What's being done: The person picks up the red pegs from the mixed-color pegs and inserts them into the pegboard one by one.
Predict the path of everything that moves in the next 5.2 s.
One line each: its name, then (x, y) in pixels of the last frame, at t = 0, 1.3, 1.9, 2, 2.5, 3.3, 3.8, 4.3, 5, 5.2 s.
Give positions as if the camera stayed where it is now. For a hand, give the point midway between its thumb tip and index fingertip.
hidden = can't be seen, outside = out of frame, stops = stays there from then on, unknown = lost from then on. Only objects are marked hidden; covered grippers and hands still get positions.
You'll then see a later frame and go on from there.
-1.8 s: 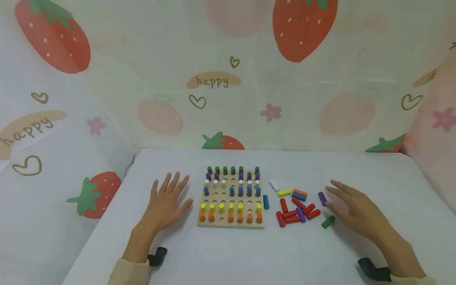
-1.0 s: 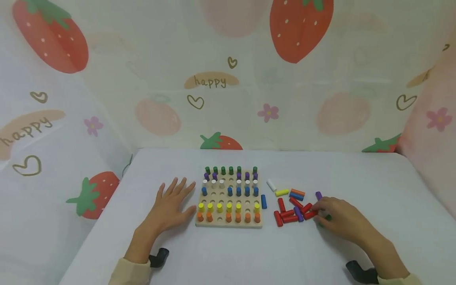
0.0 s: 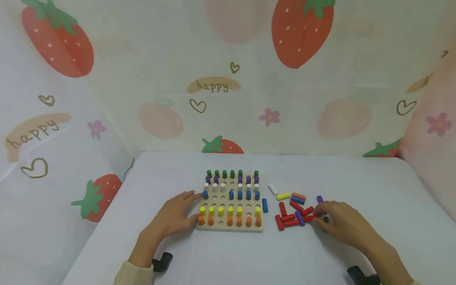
red wooden peg: (310, 218) (261, 205) (226, 197) (222, 196) (211, 198) (205, 196) (205, 197) (204, 196) (205, 200) (205, 202)
right hand: (305, 215) (256, 202) (223, 193) (218, 192) (207, 194) (200, 197) (200, 197) (199, 197) (202, 196) (208, 196)

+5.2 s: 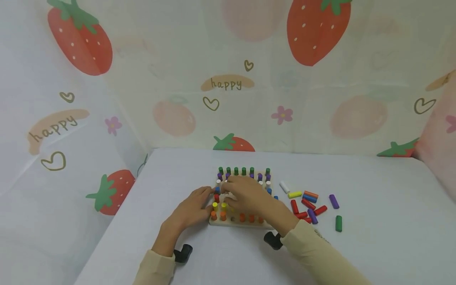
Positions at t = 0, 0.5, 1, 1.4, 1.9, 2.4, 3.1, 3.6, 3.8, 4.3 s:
right hand: (220, 193) (242, 198) (262, 204) (278, 208) (294, 217) (299, 221) (303, 225) (303, 220) (299, 219) (294, 214)

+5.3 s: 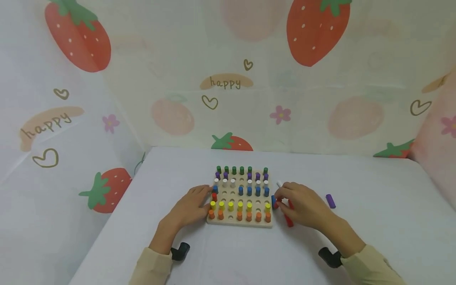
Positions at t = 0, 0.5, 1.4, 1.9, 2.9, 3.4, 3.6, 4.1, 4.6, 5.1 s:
red wooden peg: (277, 203) (269, 200) (254, 197) (246, 196) (232, 194) (228, 193) (225, 192) (223, 192) (223, 194) (223, 198)
right hand: (270, 199) (262, 196) (246, 198) (238, 196) (225, 194) (222, 193) (219, 194) (217, 193) (218, 194) (221, 193)

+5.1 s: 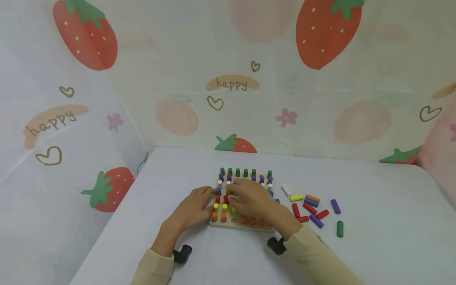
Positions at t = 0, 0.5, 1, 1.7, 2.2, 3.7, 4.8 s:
right hand: (225, 195) (245, 201) (269, 205) (287, 213) (294, 213) stops

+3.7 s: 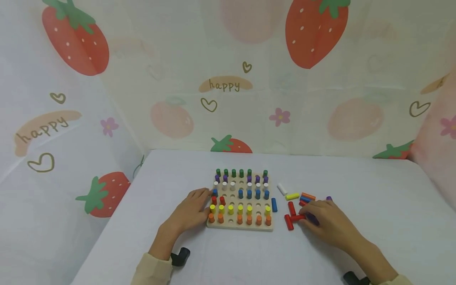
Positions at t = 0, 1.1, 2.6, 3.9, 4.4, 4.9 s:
red wooden peg: (298, 217) (299, 217) (280, 208) (261, 203) (253, 200) (245, 199)
right hand: (292, 214) (293, 212) (272, 205) (254, 200) (244, 200) (238, 199)

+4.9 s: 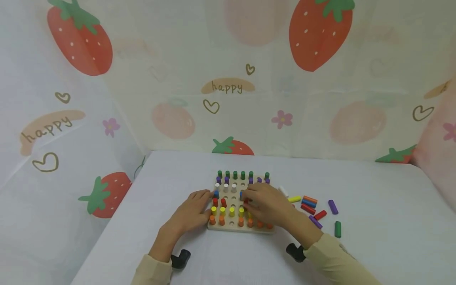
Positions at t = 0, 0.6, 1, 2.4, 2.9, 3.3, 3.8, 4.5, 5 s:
red wooden peg: (247, 201) (237, 199) (235, 199) (233, 203) stops
right hand: (239, 201) (231, 199) (229, 199) (230, 199) (242, 203) (251, 204) (264, 207) (280, 215) (285, 222)

